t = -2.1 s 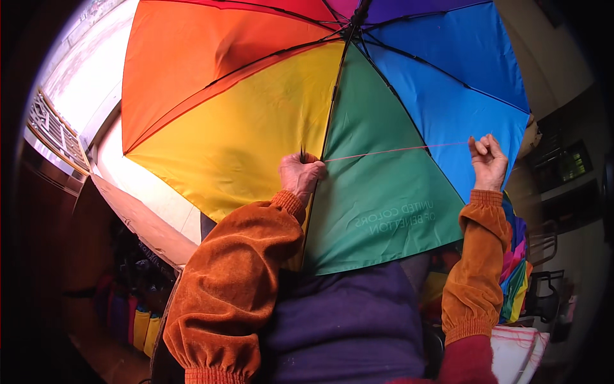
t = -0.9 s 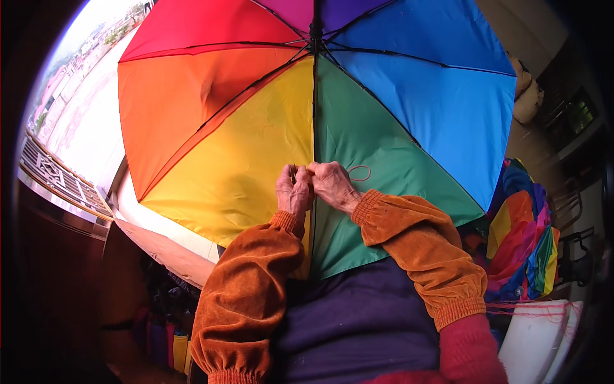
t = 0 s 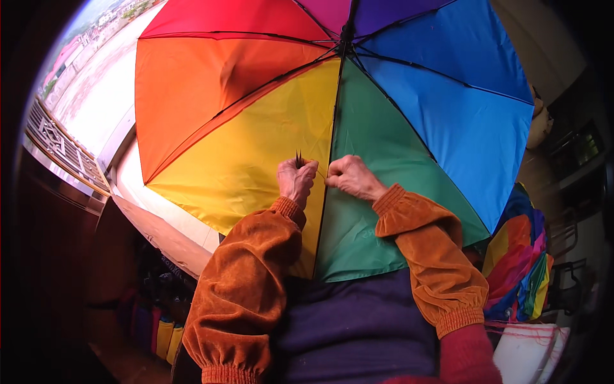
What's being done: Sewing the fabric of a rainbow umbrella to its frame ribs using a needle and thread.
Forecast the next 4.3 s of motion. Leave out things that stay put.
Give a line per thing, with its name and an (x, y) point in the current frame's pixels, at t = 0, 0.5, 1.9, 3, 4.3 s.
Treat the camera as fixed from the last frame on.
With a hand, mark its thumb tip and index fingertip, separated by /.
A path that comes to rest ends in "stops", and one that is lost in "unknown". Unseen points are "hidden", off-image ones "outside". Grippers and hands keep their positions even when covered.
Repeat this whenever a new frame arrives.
sewing needle with pink thread: (322, 177) (319, 167) (432, 69) (318, 168) (353, 81)
small black thread snips: (298, 160) (294, 164) (321, 179) (294, 165) hidden
left hand: (315, 163)/(313, 169) (309, 160)/(308, 167) (320, 185)/(314, 182) (307, 159)/(305, 166) (317, 180)/(314, 183)
right hand: (330, 176)/(336, 176) (326, 158)/(330, 159) (424, 76)/(417, 78) (325, 163)/(329, 165) (353, 83)/(348, 90)

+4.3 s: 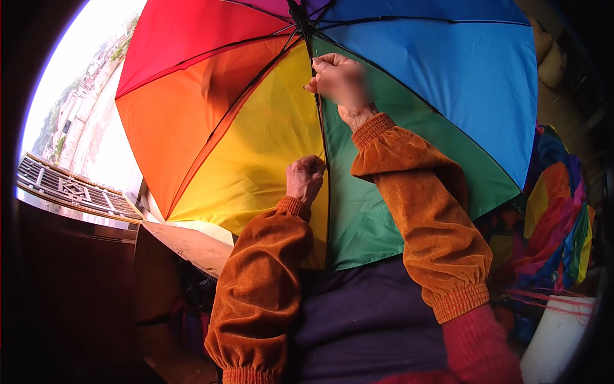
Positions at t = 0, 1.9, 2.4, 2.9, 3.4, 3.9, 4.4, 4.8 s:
rainbow umbrella: (309, 50) (300, 34) (294, 38) (295, 39) (295, 27) (297, 41) (291, 47) (299, 54)
sewing needle with pink thread: (317, 56) hidden hidden (152, 74) (161, 54) (178, 37) outside outside

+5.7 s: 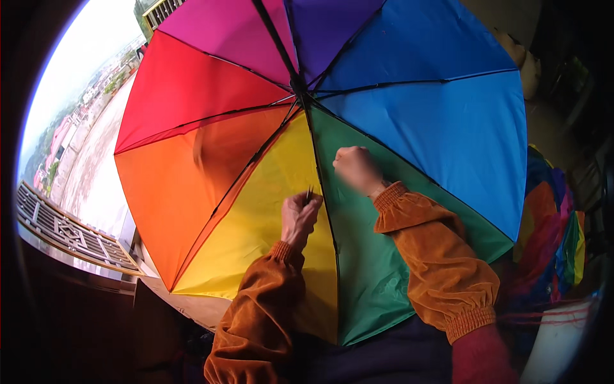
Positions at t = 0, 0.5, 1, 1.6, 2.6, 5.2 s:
sewing needle with pink thread: (335, 160) (323, 160) (318, 163) (322, 159) (334, 146) (324, 182)
small black thread snips: (309, 195) (296, 166) (294, 166) (293, 163) (287, 167) (297, 167)
left hand: (320, 199)/(319, 206) (308, 164)/(310, 170) (309, 162)/(311, 165) (308, 159)/(309, 165) (300, 163)/(304, 168) (306, 160)/(306, 165)
right hand: (339, 160)/(342, 165) (330, 173)/(335, 173) (330, 173)/(333, 174) (330, 163)/(325, 153) (335, 143)/(340, 148) (326, 187)/(337, 192)

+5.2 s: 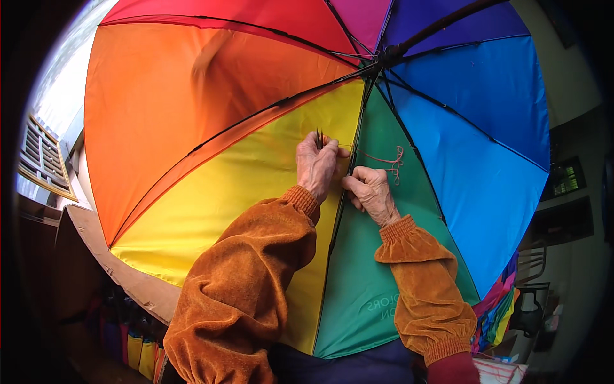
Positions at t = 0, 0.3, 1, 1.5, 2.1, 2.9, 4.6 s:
sewing needle with pink thread: (346, 174) (346, 173) (344, 173) (352, 140) (408, 131) (346, 148) (362, 133)
left hand: (336, 139)/(332, 144) (337, 139)/(333, 145) (345, 144)/(340, 149) (346, 146)/(340, 151) (349, 156)/(342, 154) (336, 146)/(336, 157) (333, 141)/(334, 147)

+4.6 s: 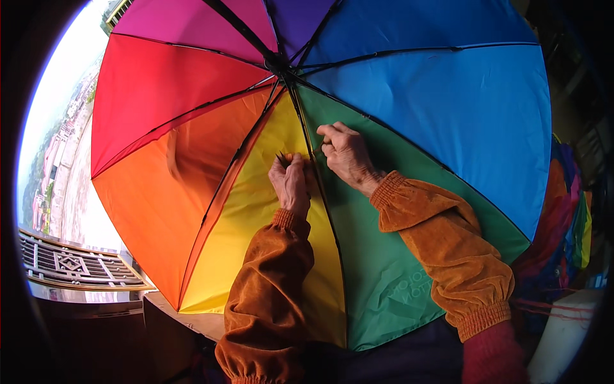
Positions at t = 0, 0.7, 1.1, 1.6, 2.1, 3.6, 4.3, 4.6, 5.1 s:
sewing needle with pink thread: (319, 131) (323, 144) (308, 162) (319, 163) (320, 163) (354, 141) (321, 147) (316, 151) outside
small black thread snips: (284, 160) (279, 164) (284, 165) (288, 163) (292, 162) (296, 165) (302, 166) (308, 163) (296, 162)
left hand: (299, 153)/(304, 157) (295, 155)/(299, 160) (297, 153)/(302, 160) (302, 151)/(304, 158) (305, 150)/(308, 158) (315, 157)/(314, 164) (318, 158)/(317, 163) (325, 157)/(320, 164) (317, 154)/(314, 162)
right hand: (327, 144)/(323, 137) (326, 139)/(328, 138) (315, 160)/(323, 161) (322, 168)/(338, 170) (324, 167)/(337, 169) (358, 139)/(362, 141) (328, 150)/(324, 146) (316, 150)/(320, 145) outside

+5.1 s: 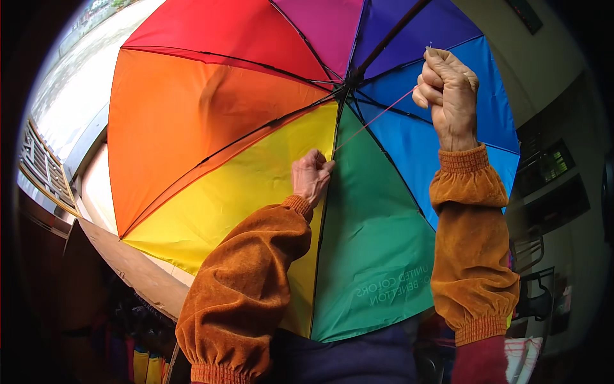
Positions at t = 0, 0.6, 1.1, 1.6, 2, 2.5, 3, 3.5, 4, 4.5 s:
sewing needle with pink thread: (430, 45) (332, 162) (332, 160) (323, 155) (363, 124) (410, 111) (392, 110) (414, 45) (333, 162) (330, 155)
small black thread snips: (310, 160) (303, 151) (309, 156) (311, 159) (295, 156) (311, 155) (316, 156) (322, 157) (309, 151) (310, 151)
left hand: (331, 163)/(324, 168) (321, 150)/(320, 157) (325, 157)/(322, 164) (326, 157)/(324, 164) (314, 146)/(315, 152) (320, 155)/(318, 161) (321, 157)/(315, 160) (330, 153)/(328, 153) (323, 158)/(324, 166) (328, 156)/(325, 163)
right hand: (429, 53)/(423, 59) (339, 163)/(340, 163) (339, 162)/(340, 162) (332, 155)/(331, 157) (364, 123)/(361, 128) (408, 110)/(405, 116) (395, 110)/(391, 119) (417, 50)/(410, 57) (343, 163)/(344, 165) (342, 162)/(343, 164)

